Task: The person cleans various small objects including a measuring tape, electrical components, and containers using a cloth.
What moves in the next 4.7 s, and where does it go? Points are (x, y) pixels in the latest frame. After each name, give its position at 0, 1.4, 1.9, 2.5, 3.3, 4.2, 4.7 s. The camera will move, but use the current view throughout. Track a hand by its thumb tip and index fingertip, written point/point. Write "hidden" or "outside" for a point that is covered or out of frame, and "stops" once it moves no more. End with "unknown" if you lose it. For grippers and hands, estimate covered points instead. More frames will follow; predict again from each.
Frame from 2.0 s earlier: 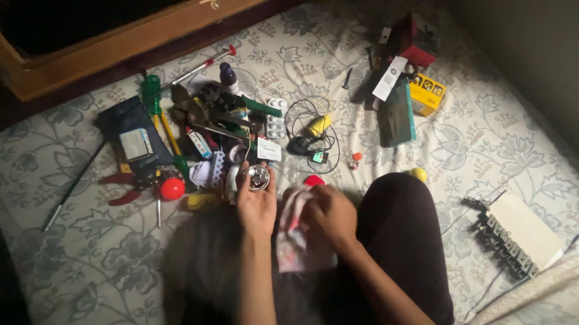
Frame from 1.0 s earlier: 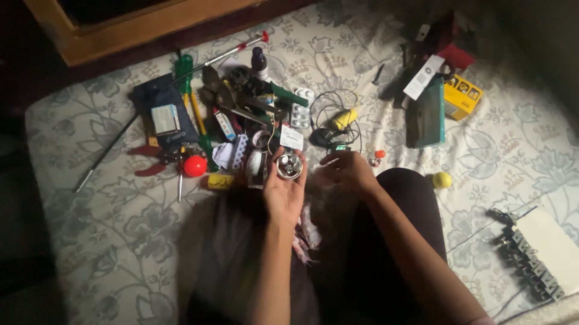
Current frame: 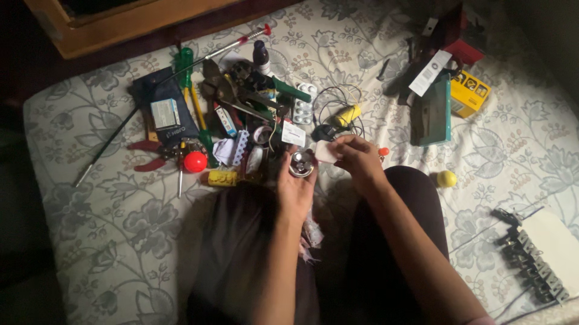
small round red jar with silver rim: (301, 163) (302, 167) (302, 166) (305, 168) (300, 165) (272, 166) (285, 158)
red pad with white backing: (327, 152) (303, 163) (302, 161) (304, 164) (298, 160) (272, 162) (285, 155)
white and pink patterned cloth: (310, 237) (310, 237) (310, 237) (310, 237) (310, 237) (302, 216) (310, 214)
left hand: (285, 157)/(295, 148) (288, 156)/(297, 146) (292, 157)/(297, 146) (299, 160)/(299, 148) (299, 158)/(296, 151) (273, 160)/(268, 153) (285, 150)/(281, 140)
right hand: (336, 145)/(335, 144) (320, 171)/(312, 159) (315, 169)/(312, 158) (310, 174)/(311, 159) (311, 166)/(311, 155) (312, 205)/(307, 195) (326, 142)/(333, 142)

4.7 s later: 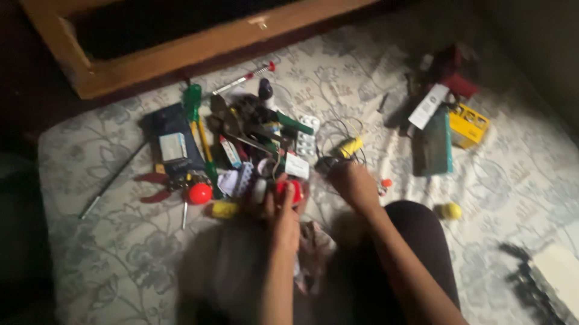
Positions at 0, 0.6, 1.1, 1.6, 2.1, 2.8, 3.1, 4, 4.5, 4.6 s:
small round red jar with silver rim: (289, 194) (294, 185) (303, 187) (301, 189) (306, 193) (312, 192) (304, 194) (306, 202) (303, 203) (299, 202)
red pad with white backing: (289, 191) (295, 183) (303, 185) hidden hidden hidden (303, 191) hidden hidden hidden
clear plastic jar lid: hidden (326, 154) (298, 183) (297, 186) (308, 191) (314, 189) (304, 191) (305, 194) (302, 194) (298, 193)
left hand: (288, 187)/(285, 176) (294, 176)/(290, 169) (275, 179)/(300, 172) (286, 178)/(301, 176) (300, 181)/(303, 178) (306, 183)/(311, 178) (298, 185)/(312, 183) (294, 183)/(303, 181) (291, 183)/(298, 183) (288, 185)/(301, 186)
right hand: (329, 177)/(336, 176) (322, 162)/(331, 132) (307, 201)/(299, 165) (298, 199)/(289, 173) (301, 202)/(296, 174) (303, 209)/(302, 175) (308, 219)/(312, 181) (296, 219)/(313, 186) (298, 225)/(312, 186) (301, 222)/(303, 186)

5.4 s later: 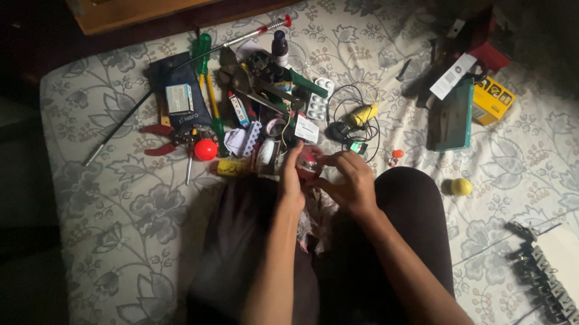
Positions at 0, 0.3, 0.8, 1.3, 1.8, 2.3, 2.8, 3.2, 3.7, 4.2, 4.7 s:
small round red jar with silver rim: (308, 169) (309, 169) (308, 169) (321, 152) (309, 152) (299, 158) (301, 152) (303, 147) (316, 154) (331, 163) (298, 160)
red pad with white backing: (309, 154) (309, 156) (306, 160) (321, 145) (309, 147) (307, 144) (304, 140) (302, 137) hidden hidden hidden
clear plastic jar lid: (309, 158) (309, 158) (308, 161) (321, 146) (309, 147) (307, 144) (304, 141) (302, 138) hidden hidden hidden
white and pink patterned cloth: (316, 222) (316, 222) (316, 222) (316, 222) (316, 222) (358, 149) (281, 185) (375, 180) (339, 151) (422, 157) (325, 180)
left hand: (300, 145)/(315, 151) (301, 149)/(315, 151) (298, 151)/(313, 152) (312, 153)/(317, 136) (284, 143)/(306, 131) (289, 150)/(299, 139) (272, 151)/(284, 137) (279, 149)/(300, 132) (319, 167)/(315, 137) (301, 151)/(322, 132) (283, 149)/(294, 135)
right hand: (313, 182)/(323, 159) (315, 183)/(320, 160) (313, 184)/(315, 167) (325, 166)/(334, 131) (318, 175)/(344, 140) (383, 153)/(378, 137) (316, 205)/(297, 181) (411, 174)/(391, 156) (327, 189)/(337, 147) (402, 148)/(403, 132) (347, 195)/(332, 190)

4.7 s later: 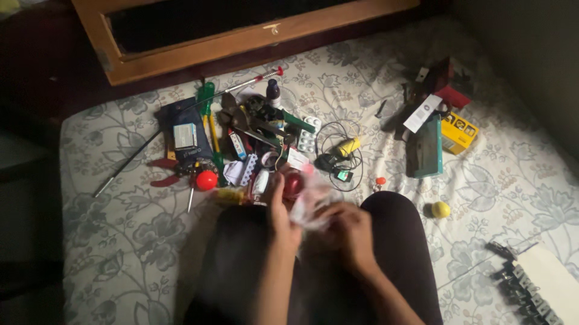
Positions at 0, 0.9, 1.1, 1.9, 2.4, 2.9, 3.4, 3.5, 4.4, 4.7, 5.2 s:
small round red jar with silver rim: (292, 185) (225, 158) (226, 159) (296, 171) (276, 163) (234, 153) (234, 156) (233, 157) (323, 184) (317, 200) (297, 190)
red pad with white backing: hidden (225, 154) (226, 156) (302, 169) (279, 158) (235, 148) (235, 152) (233, 153) (325, 179) (329, 181) (336, 184)
clear plastic jar lid: hidden (225, 154) (226, 156) (302, 169) (279, 159) (235, 149) (235, 152) (233, 153) (325, 178) (329, 180) (336, 184)
white and pink patterned cloth: (314, 200) (311, 210) (312, 205) (323, 177) (312, 205) (310, 208) (309, 208) (309, 209) (345, 215) (343, 228) (338, 226)
left hand: (279, 176)/(289, 165) (238, 164)/(215, 141) (238, 165)/(215, 143) (301, 182)/(295, 154) (287, 171)/(274, 148) (246, 153)/(233, 146) (247, 159)/(227, 146) (247, 160)/(225, 146) (308, 175)/(329, 175) (300, 185)/(319, 186) (282, 179)/(304, 182)
right hand: (335, 215)/(322, 211) (320, 198)/(313, 194) (322, 194)/(314, 190) (334, 170)/(326, 160) (340, 191)/(327, 193) (331, 191)/(322, 193) (329, 189)/(320, 193) (329, 188)/(318, 193) (319, 196)/(323, 160) (324, 208)/(311, 189) (343, 191)/(334, 175)

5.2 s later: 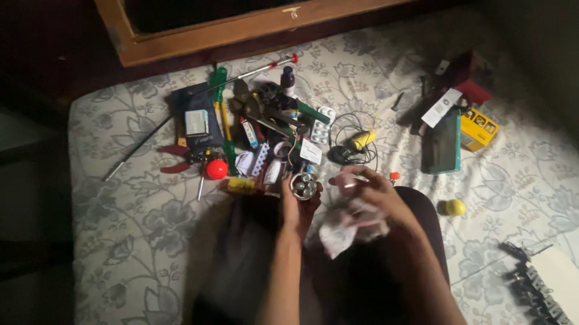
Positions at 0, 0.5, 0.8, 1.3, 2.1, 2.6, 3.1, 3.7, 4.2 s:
small round red jar with silver rim: (303, 186) (313, 186) (314, 190) (314, 190) (313, 195) (306, 193) stops
white and pink patterned cloth: (351, 225) (355, 220) (341, 223) (341, 215) (343, 218) (342, 214) stops
left hand: (287, 174)/(310, 177) (320, 183)/(323, 177) (331, 192)/(328, 182) (303, 175)/(321, 177) (324, 192)/(325, 188) (319, 186)/(323, 183) (318, 190)/(323, 185) (318, 189)/(321, 184) (313, 190)/(318, 182)
right hand: (355, 189)/(344, 171) (354, 189)/(349, 167) (348, 188)/(350, 168) (335, 189)/(335, 174) (341, 196)/(336, 184) (341, 193)/(327, 178) (338, 190)/(335, 181) (334, 191)/(328, 185) (333, 187)/(326, 182)

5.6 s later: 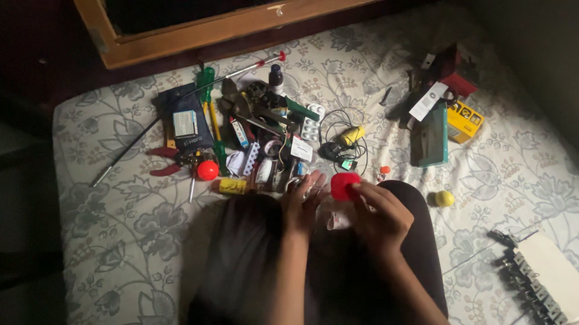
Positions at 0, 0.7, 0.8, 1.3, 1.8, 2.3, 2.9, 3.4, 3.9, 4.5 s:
small round red jar with silver rim: (298, 189) (301, 189) (301, 187) (309, 186) (314, 186) (312, 188) (315, 180) (301, 171) (329, 181) (340, 175)
clear plastic jar lid: hidden hidden hidden hidden (315, 183) (311, 184) (314, 176) (300, 165) (329, 173) (341, 166)
white and pink patterned cloth: (338, 217) (329, 233) (336, 219) (334, 217) (332, 222) (334, 217) (329, 214) (326, 233) (330, 208) (341, 208)
left hand: (306, 180)/(308, 175) (309, 176)/(319, 171) (309, 177)/(320, 174) (293, 174)/(317, 171) (297, 178)/(319, 171) (297, 179)/(314, 176) (294, 175)/(314, 174) (281, 168)/(296, 158) (323, 198)/(315, 162) (338, 200)/(323, 159)
right hand: (353, 193)/(359, 186) (344, 199)/(342, 192) (372, 191)/(366, 188) (342, 196)/(347, 162) (318, 202)/(311, 168) (321, 195)/(305, 173) (320, 190)/(325, 162) (332, 203)/(335, 185) (326, 192)/(328, 163) (340, 188)/(346, 158)

